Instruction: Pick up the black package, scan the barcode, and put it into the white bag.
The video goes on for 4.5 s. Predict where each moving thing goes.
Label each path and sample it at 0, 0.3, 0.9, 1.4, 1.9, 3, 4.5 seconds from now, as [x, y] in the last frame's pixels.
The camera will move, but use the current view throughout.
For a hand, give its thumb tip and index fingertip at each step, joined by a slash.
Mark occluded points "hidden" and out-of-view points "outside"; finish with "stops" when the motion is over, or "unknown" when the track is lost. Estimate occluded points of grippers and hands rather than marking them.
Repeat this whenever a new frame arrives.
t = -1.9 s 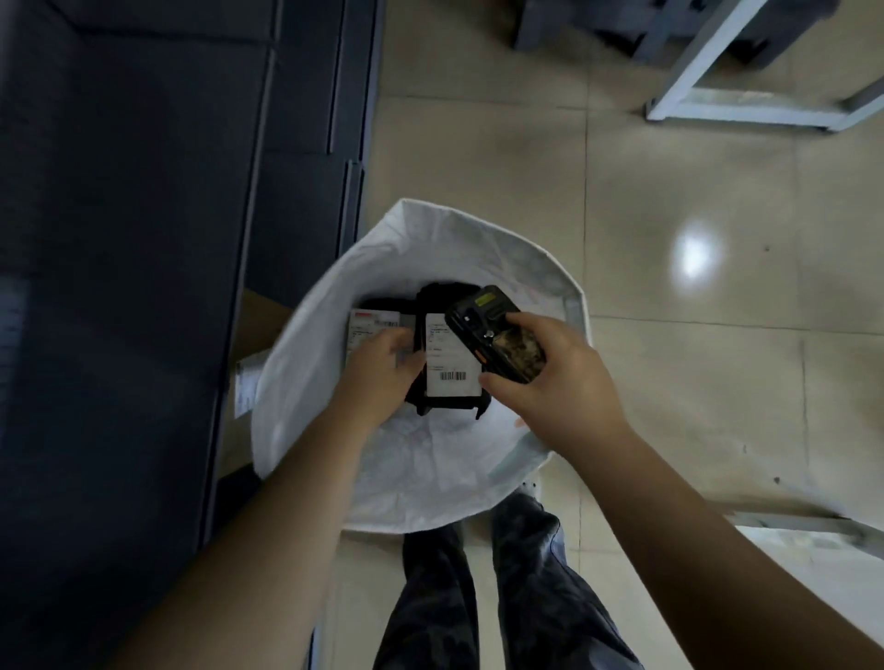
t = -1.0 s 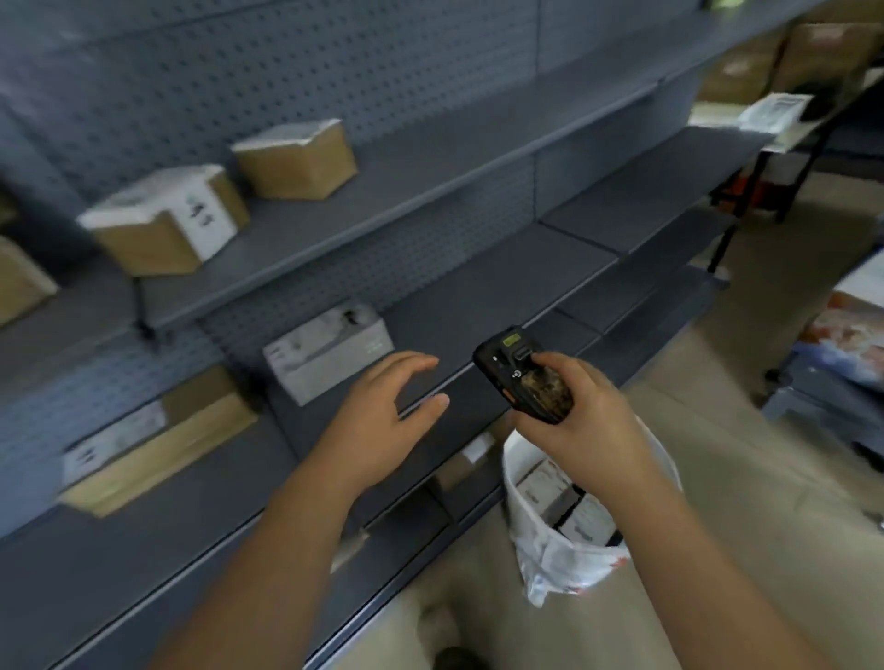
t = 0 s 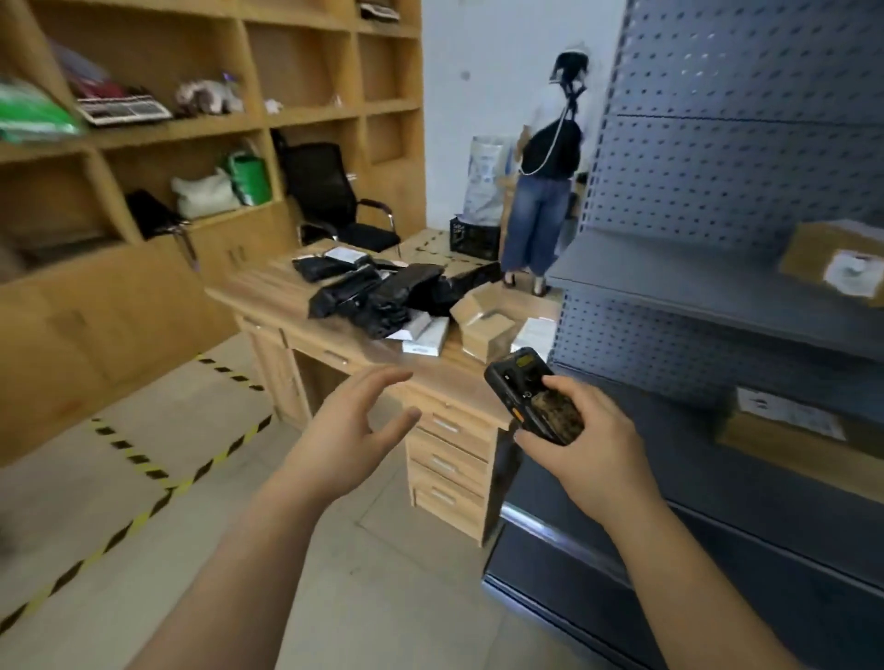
black handheld barcode scanner: [533, 397] [380, 347] [344, 258] [355, 244] [348, 236] [375, 237] [358, 192]
flat black package with shipping label: [345, 256] [345, 256] [345, 256] [345, 256] [345, 256] [350, 249] [343, 187]
left hand: [420, 409]/[415, 372] [290, 375]/[285, 352] [285, 269]/[282, 259] [305, 242]/[308, 235] [308, 238]/[313, 233] [340, 238]/[343, 235] [335, 191]/[332, 184]
right hand: [521, 437]/[540, 379] [372, 379]/[384, 336] [337, 276]/[348, 251] [344, 257]/[361, 237] [337, 246]/[355, 231] [366, 242]/[382, 235] [349, 200]/[364, 190]

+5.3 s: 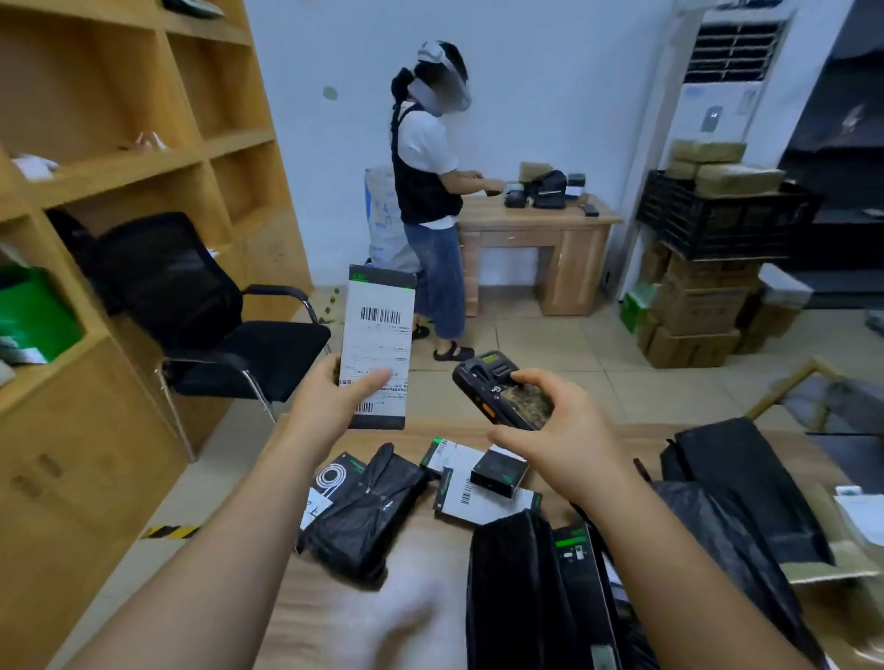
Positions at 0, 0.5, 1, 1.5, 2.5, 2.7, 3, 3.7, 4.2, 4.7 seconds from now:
black handheld barcode scanner: [503, 391] [738, 551] hidden hidden hidden hidden hidden hidden hidden outside
flat black package with shipping label: [377, 347] [574, 438] outside hidden hidden hidden hidden hidden outside outside
left hand: [388, 369]/[372, 359] [576, 471]/[575, 456] outside unknown
right hand: [488, 433]/[506, 375] [691, 581]/[751, 528] unknown

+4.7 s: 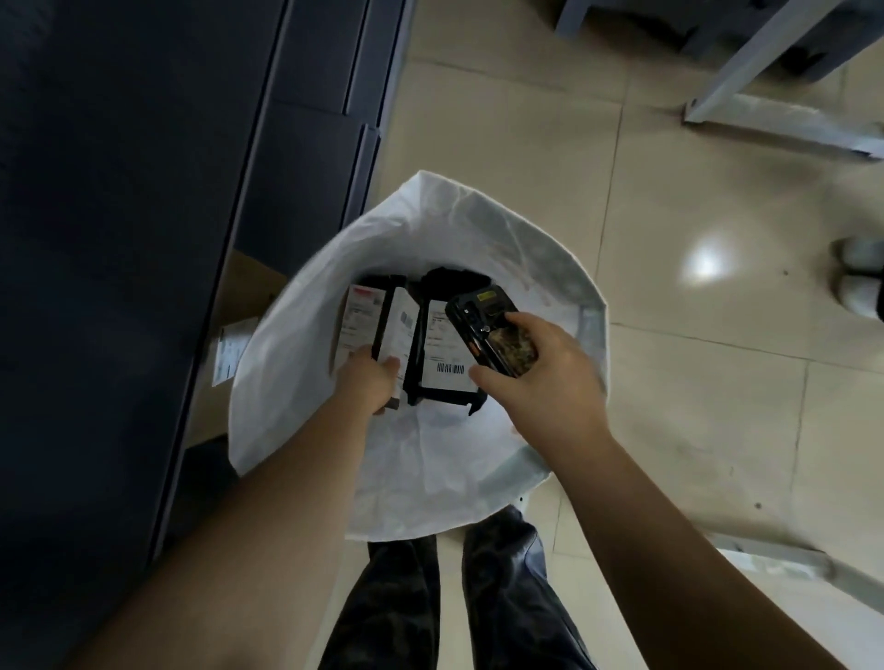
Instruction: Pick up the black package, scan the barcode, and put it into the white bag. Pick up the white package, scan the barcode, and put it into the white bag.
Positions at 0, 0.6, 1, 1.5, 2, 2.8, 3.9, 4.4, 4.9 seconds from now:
black handheld barcode scanner: [492, 332] [478, 324] [465, 339] hidden hidden hidden hidden hidden hidden
left hand: [392, 354]/[381, 353] [387, 329]/[379, 321] [308, 422]/[299, 363] unknown
right hand: [471, 364]/[506, 307] [457, 366]/[490, 299] [446, 421]/[477, 289] unknown

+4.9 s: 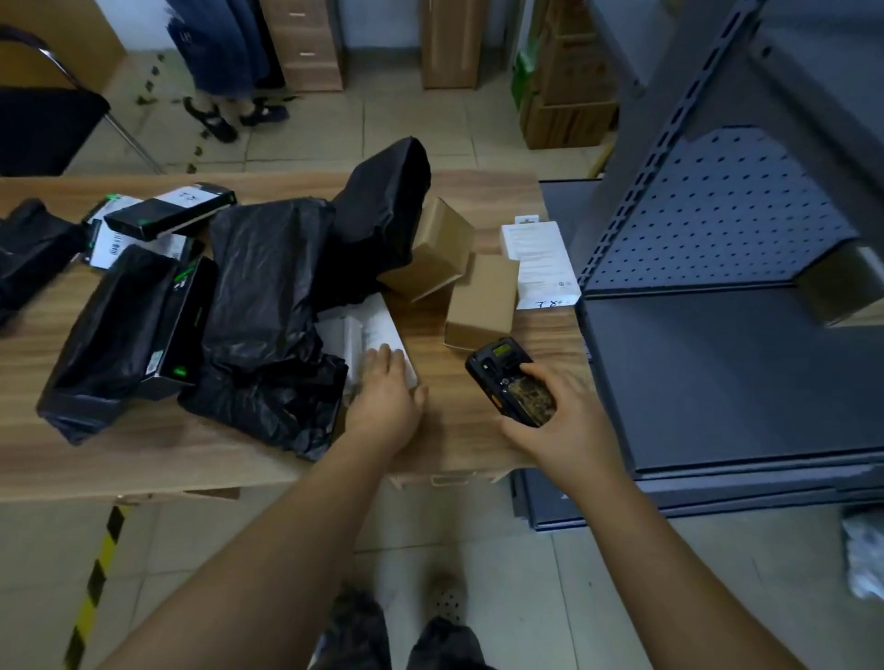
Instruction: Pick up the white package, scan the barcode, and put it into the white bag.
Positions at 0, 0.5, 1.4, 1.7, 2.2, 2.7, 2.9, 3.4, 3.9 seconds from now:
black handheld barcode scanner: [511, 383] [523, 391] [536, 413] [527, 405] [510, 302] [289, 182] [147, 164] outside [193, 228]
flat white package with shipping label: [383, 343] [407, 356] [416, 351] [390, 355] [354, 235] [159, 119] [84, 108] outside [160, 132]
left hand: [422, 379]/[395, 345] [454, 402]/[424, 359] [429, 377]/[403, 341] [409, 370]/[371, 347] [334, 274]/[319, 256] [135, 177]/[104, 146] [50, 158]/[20, 127] outside [135, 177]/[122, 134]
right hand: [501, 419]/[521, 365] [507, 426]/[532, 373] [518, 448]/[545, 393] [514, 439]/[538, 383] [483, 354]/[518, 273] [259, 268]/[304, 147] [96, 257]/[184, 138] outside [136, 295]/[228, 190]

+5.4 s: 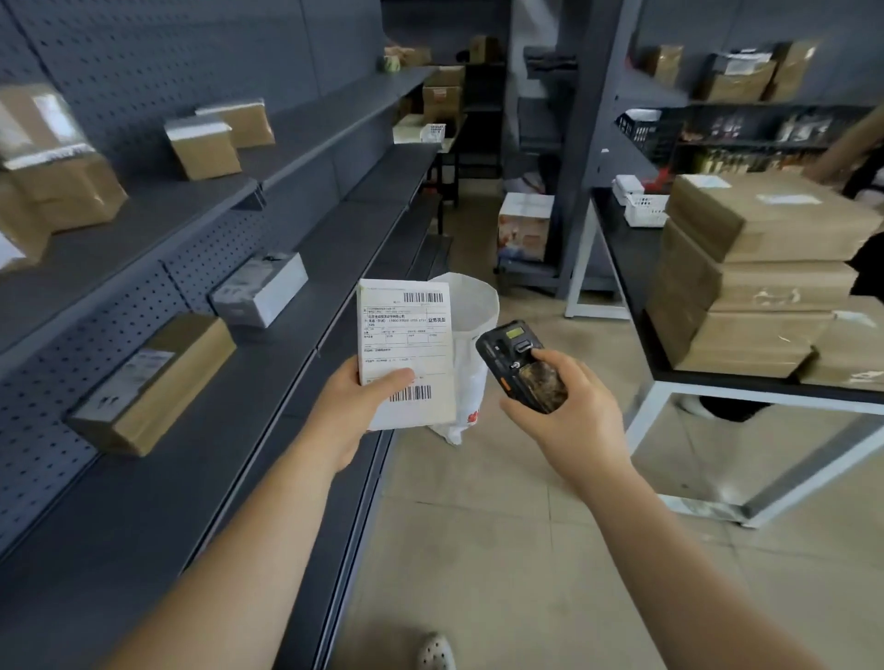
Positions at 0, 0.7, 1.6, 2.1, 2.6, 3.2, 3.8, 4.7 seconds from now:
black handheld barcode scanner: [521, 366] [498, 242] [489, 263] [471, 299] [469, 308] [465, 295] [434, 198] [218, 526]
flat white package with shipping label: [406, 354] [430, 251] [444, 284] [435, 344] [443, 359] [444, 361] [444, 361] hidden
left hand: [413, 371]/[403, 349] [433, 248]/[429, 241] [447, 268]/[443, 272] [438, 329]/[434, 334] [442, 348]/[439, 355] [442, 310]/[439, 313] [414, 213]/[405, 207] outside
right hand: [506, 398]/[528, 349] [490, 260]/[504, 235] [484, 270]/[493, 262] [466, 304]/[475, 297] [464, 313]/[474, 306] [460, 299]/[470, 292] [438, 213]/[435, 194] [279, 566]/[186, 515]

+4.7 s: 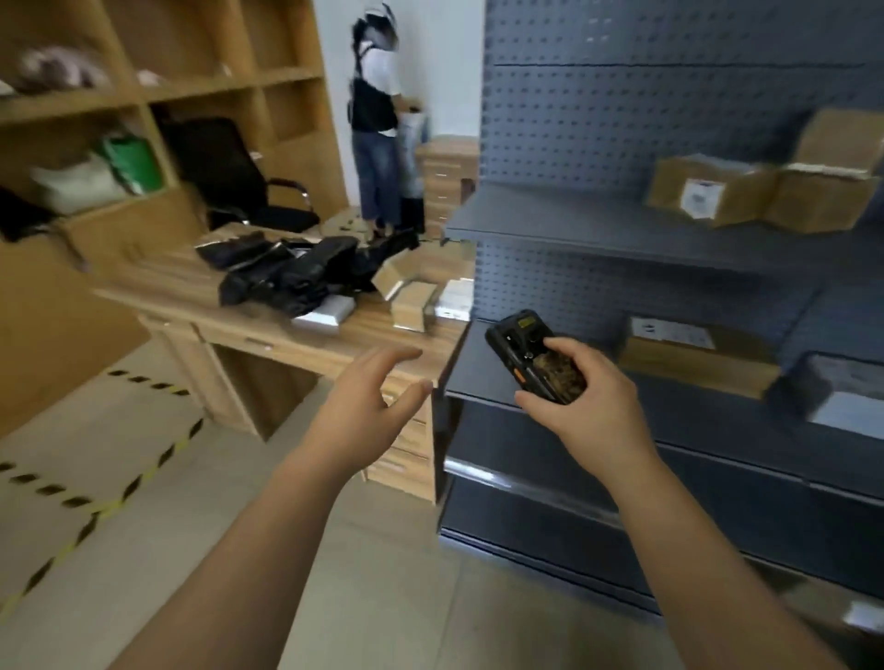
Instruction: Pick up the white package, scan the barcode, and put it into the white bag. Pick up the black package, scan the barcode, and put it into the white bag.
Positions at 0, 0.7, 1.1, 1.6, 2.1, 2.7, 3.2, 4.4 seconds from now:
black handheld barcode scanner: [535, 358] [165, 267] [132, 229] [195, 190] [258, 202] [312, 214] [313, 217] [246, 164]
slim black box with handwritten sticker: hidden [308, 243] [308, 243] [308, 243] [308, 243] [313, 241] [321, 252] [252, 176]
left hand: [428, 384]/[422, 354] [87, 298]/[77, 283] [60, 256]/[50, 245] [138, 200]/[141, 192] [212, 210]/[217, 205] [294, 227]/[296, 224] [302, 243]/[304, 235] [234, 177]/[235, 172]
right hand: [517, 399]/[539, 341] [162, 296]/[167, 258] [128, 251]/[133, 221] [186, 207]/[199, 184] [247, 215]/[263, 199] [301, 222]/[318, 212] [303, 224]/[320, 215] [236, 173]/[253, 161]

